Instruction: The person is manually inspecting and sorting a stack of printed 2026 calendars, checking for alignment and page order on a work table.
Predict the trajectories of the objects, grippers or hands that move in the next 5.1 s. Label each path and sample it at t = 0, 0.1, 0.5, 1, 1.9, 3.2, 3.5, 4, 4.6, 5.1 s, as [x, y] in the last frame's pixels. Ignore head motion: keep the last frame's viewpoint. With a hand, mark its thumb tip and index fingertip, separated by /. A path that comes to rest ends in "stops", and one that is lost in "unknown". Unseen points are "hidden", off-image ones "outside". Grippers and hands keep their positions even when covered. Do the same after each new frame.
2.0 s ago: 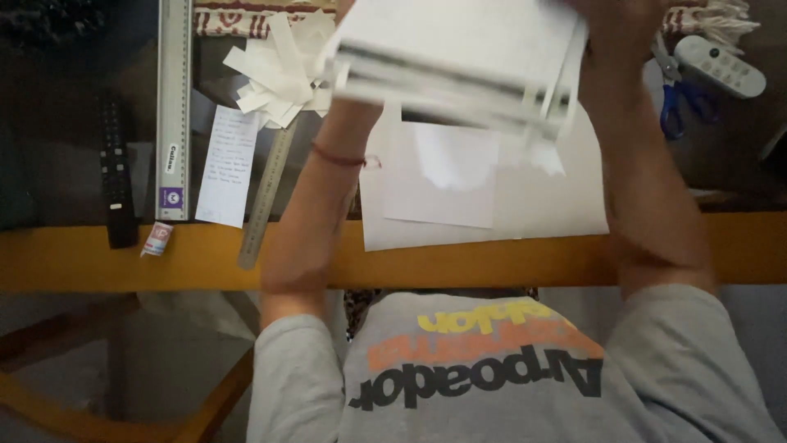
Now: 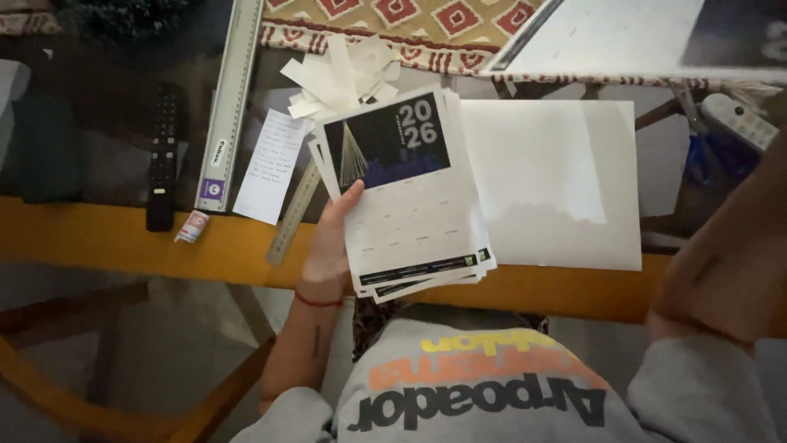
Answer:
stack of 2026 calendars: [403, 194] [410, 195] [397, 220] [450, 204] [497, 177] [463, 193] [446, 201] [423, 192] [409, 174] [432, 176]
2026 calendar sheet: hidden [630, 81] [523, 181] [458, 192] hidden hidden hidden hidden hidden hidden
2026 calendar sheet: hidden hidden hidden hidden hidden hidden [522, 175] [507, 162] [514, 130] [546, 104]
left hand: [369, 178]/[379, 166] [374, 178]/[386, 171] [378, 171]/[428, 185] [418, 194]/[419, 190] [436, 202]/[432, 166] [431, 201]/[428, 191] [421, 201]/[419, 195] [401, 198]/[397, 196] [390, 179]/[385, 171] [409, 186]/[410, 174]

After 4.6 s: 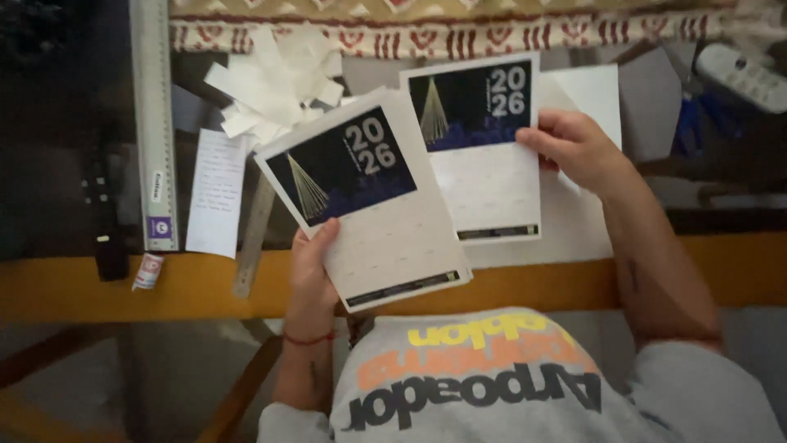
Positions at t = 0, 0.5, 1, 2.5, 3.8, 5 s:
stack of 2026 calendars: [364, 202] [391, 198] [399, 199] [405, 202] [352, 194] [346, 194]
2026 calendar sheet: [475, 148] [504, 130] [504, 130] [504, 130] hidden hidden
2026 calendar sheet: hidden hidden [491, 183] [494, 193] [475, 161] hidden
left hand: [342, 212]/[337, 202] [367, 214]/[366, 199] [376, 213]/[370, 194] [373, 214]/[374, 195] [315, 219]/[320, 192] [311, 217]/[336, 191]
right hand: [522, 134]/[521, 143] [500, 157]/[482, 141] [480, 166]/[473, 170] [500, 156]/[466, 177] [508, 128]/[547, 127] [521, 120]/[511, 101]

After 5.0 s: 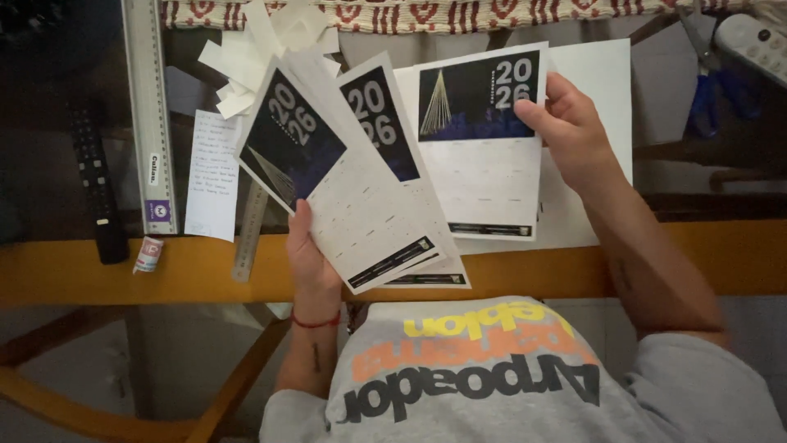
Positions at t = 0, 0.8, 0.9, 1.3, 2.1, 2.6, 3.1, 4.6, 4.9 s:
stack of 2026 calendars: [342, 178] [345, 182] [346, 181] [382, 183] [350, 179] [401, 190] [389, 186] [375, 186] [336, 182]
2026 calendar sheet: [480, 145] [480, 149] [482, 147] [508, 117] hidden hidden hidden hidden hidden
2026 calendar sheet: [400, 170] [407, 176] [410, 175] [477, 183] [474, 144] [503, 103] hidden hidden hidden
2026 calendar sheet: hidden hidden hidden hidden hidden hidden [512, 169] [531, 198] [497, 154]
2026 calendar sheet: hidden hidden hidden hidden hidden hidden [479, 176] [476, 210] [423, 172]
left hand: [305, 202]/[332, 176] [309, 207]/[325, 173] [310, 208]/[323, 174] [350, 194]/[354, 180] [307, 190]/[331, 177] [368, 200]/[374, 189] [361, 195]/[364, 182] [346, 196]/[350, 183] [307, 189]/[318, 178]
right hand: [521, 101]/[511, 81] [509, 119]/[549, 54] [507, 116]/[544, 56] [493, 158]/[469, 167] [521, 116]/[537, 123] [496, 140]/[469, 163] [498, 126]/[499, 161] [493, 132]/[504, 168] [514, 93]/[517, 131]

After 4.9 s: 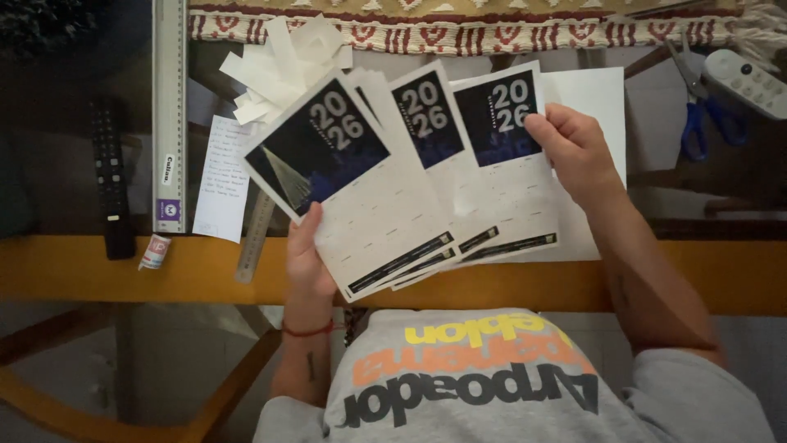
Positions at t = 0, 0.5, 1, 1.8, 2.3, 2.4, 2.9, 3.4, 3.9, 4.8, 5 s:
stack of 2026 calendars: [349, 186] [364, 190] [388, 192] [386, 185] [418, 196] [418, 197] [344, 186] [371, 191] [422, 204] [353, 184] [345, 185]
2026 calendar sheet: [502, 166] [511, 171] [516, 119] hidden hidden hidden hidden hidden hidden hidden hidden
2026 calendar sheet: [440, 166] [463, 186] [474, 189] [501, 141] [501, 141] [501, 141] hidden hidden hidden hidden hidden
2026 calendar sheet: hidden hidden hidden hidden [496, 191] [500, 188] [470, 162] [485, 171] [509, 140] hidden hidden
left hand: [321, 191]/[332, 181] [337, 201]/[342, 182] [360, 198]/[364, 185] [353, 192]/[361, 179] [384, 200]/[390, 192] [384, 199]/[390, 191] [318, 185]/[322, 171] [342, 196]/[348, 183] [389, 205]/[392, 201] [323, 186]/[329, 179] [316, 186]/[321, 178]
right hand: [519, 109]/[521, 145] [516, 129]/[539, 150] [488, 156]/[482, 171] [512, 129]/[542, 112] [494, 160]/[480, 182] [494, 159]/[482, 179] [512, 133]/[508, 150] [518, 139]/[541, 141] [491, 166]/[471, 191] [530, 115]/[531, 152] [521, 122]/[527, 148]

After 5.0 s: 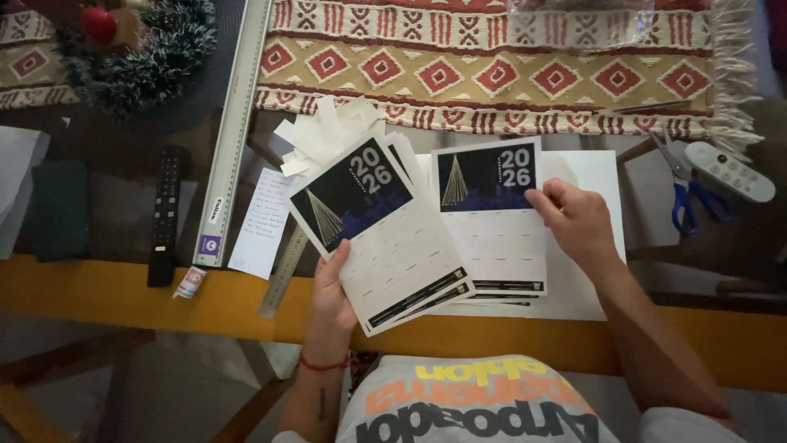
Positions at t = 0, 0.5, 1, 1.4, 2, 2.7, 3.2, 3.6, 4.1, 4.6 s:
stack of 2026 calendars: [378, 231] [391, 236] [433, 249] [439, 252] [430, 248] [410, 241] [383, 237] [392, 238] [401, 240] [438, 251]
2026 calendar sheet: [492, 218] [496, 227] [518, 195] [518, 195] [518, 195] hidden hidden hidden hidden hidden
2026 calendar sheet: hidden hidden hidden hidden [506, 239] [496, 231] [491, 229] [496, 229] [498, 231] [513, 203]
left hand: [353, 231]/[358, 224] [365, 235]/[371, 224] [405, 248]/[411, 243] [407, 250]/[417, 243] [402, 247]/[411, 241] [387, 243]/[391, 238] [364, 234]/[365, 228] [370, 237]/[373, 228] [377, 243]/[379, 231] [408, 250]/[415, 244]
right hand: [529, 191]/[534, 213] [531, 200]/[547, 212] [506, 218]/[487, 231] [502, 223]/[487, 234] [501, 213]/[504, 242] [517, 202]/[526, 232] [523, 199]/[532, 220] [525, 200]/[536, 216] [524, 200]/[536, 214] [502, 224]/[481, 242]

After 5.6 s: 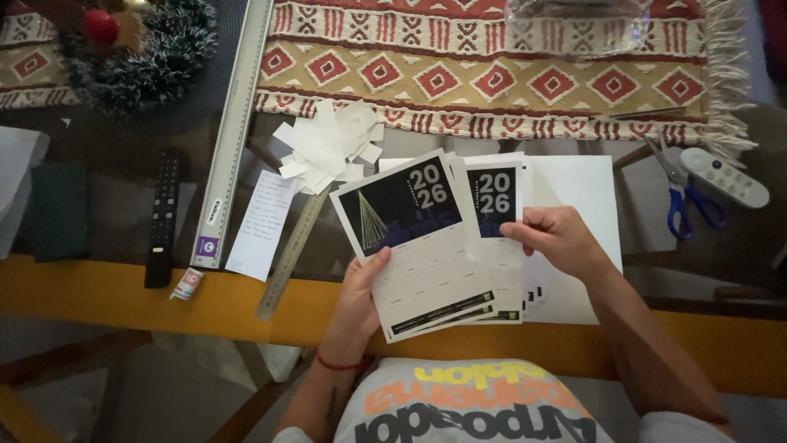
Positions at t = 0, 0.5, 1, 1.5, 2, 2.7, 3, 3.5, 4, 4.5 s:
stack of 2026 calendars: [414, 245] [389, 241] [412, 248] [436, 254] [415, 243] [389, 237] [397, 240] [439, 256] [439, 255] [430, 252]
2026 calendar sheet: [494, 241] [492, 234] [511, 224] [511, 224] hidden hidden hidden hidden hidden hidden
2026 calendar sheet: hidden hidden hidden hidden [498, 237] [497, 234] [499, 236] [512, 206] hidden hidden
left hand: [391, 245]/[398, 240] [369, 243]/[373, 230] [386, 251]/[392, 242] [406, 250]/[412, 249] [390, 246]/[394, 241] [363, 242]/[368, 228] [370, 243]/[376, 229] [410, 253]/[416, 251] [411, 250]/[419, 248] [401, 248]/[410, 243]
right hand: [500, 227]/[511, 249] [516, 211]/[529, 232] [507, 217]/[504, 226] [502, 234]/[492, 248] [508, 214]/[509, 239] [521, 210]/[534, 226] [522, 210]/[540, 225] [501, 223]/[482, 239] [501, 222]/[498, 247] [505, 224]/[502, 241]

